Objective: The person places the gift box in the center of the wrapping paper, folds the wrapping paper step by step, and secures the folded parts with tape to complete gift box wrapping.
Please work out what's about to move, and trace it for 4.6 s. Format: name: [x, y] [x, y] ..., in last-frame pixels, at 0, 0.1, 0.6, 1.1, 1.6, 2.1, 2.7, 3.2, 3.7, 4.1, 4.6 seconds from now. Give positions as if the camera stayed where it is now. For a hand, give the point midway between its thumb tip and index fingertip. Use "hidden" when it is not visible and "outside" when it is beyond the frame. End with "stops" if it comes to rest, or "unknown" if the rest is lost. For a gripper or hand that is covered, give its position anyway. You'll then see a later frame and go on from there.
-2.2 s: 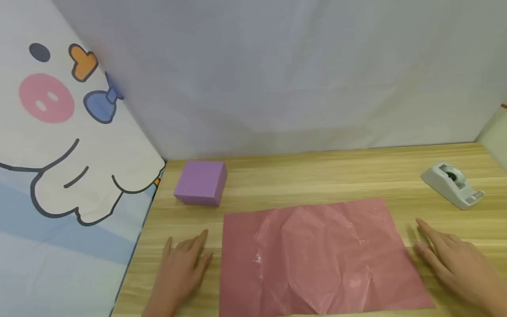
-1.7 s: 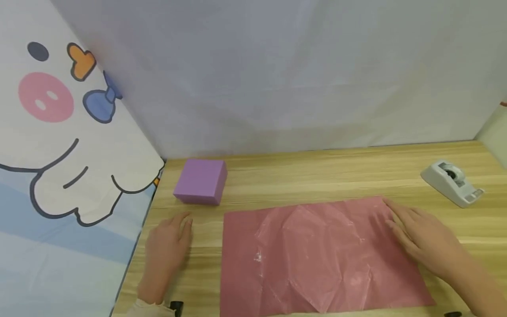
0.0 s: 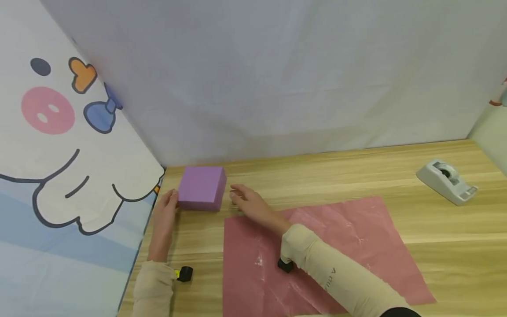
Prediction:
purple gift box: [201, 188] [201, 188] [202, 187] [216, 184] [254, 191] [295, 212] [312, 240] [312, 241] [304, 215] [304, 212] [304, 219]
pink wrapping paper: [317, 258] [317, 258] [317, 258] [317, 258] [317, 258] [317, 258] [317, 258] [315, 256] [308, 232] stops
left hand: [176, 188] [177, 187] [182, 191] [199, 192] [232, 200] [262, 219] [279, 244] [273, 244] [269, 221] [269, 226] [267, 231]
right hand: [229, 188] [226, 188] [221, 190] [235, 186] [273, 194] [313, 213] [332, 243] [343, 233] [334, 217] [326, 215] [326, 219]

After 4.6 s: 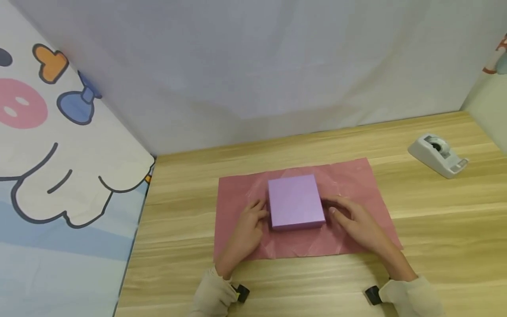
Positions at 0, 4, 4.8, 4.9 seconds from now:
pink wrapping paper: [300, 210] hidden [288, 208] [288, 208]

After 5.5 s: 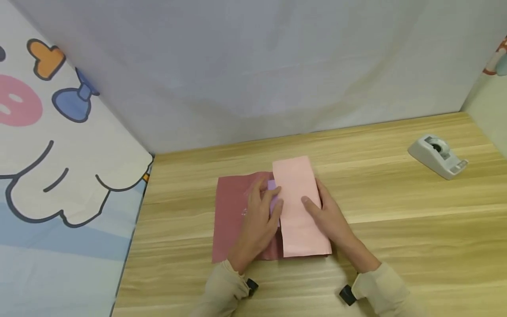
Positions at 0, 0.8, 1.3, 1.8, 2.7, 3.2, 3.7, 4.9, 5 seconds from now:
left hand: [276, 193] [282, 192] [283, 190] [284, 190] [240, 198] [223, 206] [214, 202] [252, 180] [257, 179]

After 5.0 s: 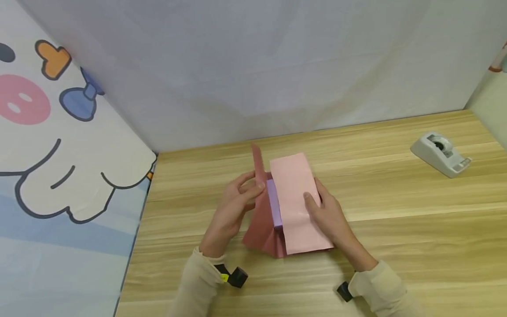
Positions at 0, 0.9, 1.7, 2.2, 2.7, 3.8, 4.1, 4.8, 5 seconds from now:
left hand: [258, 177] [276, 190] [272, 186] [273, 185] [275, 181] [293, 190] stops
right hand: [303, 182] [303, 182] [303, 183] [304, 184] [303, 179] [313, 204] [319, 231] [324, 251] [321, 250]

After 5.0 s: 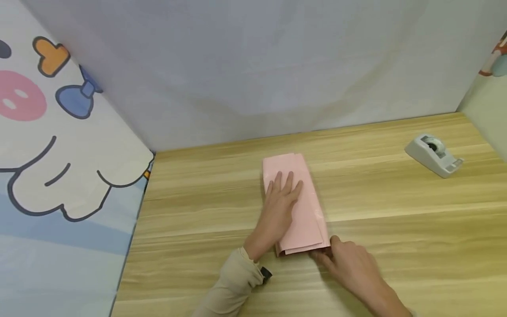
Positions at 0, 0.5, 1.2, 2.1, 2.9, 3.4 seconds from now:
right hand: [317, 249] [324, 237] [306, 184] [372, 176] [446, 161] [433, 166]

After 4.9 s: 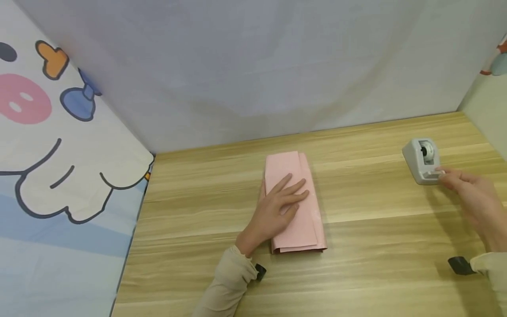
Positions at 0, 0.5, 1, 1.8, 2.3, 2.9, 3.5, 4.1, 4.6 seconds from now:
piece of clear tape: hidden [432, 183] [417, 187] [318, 182] [308, 185] [304, 187] stops

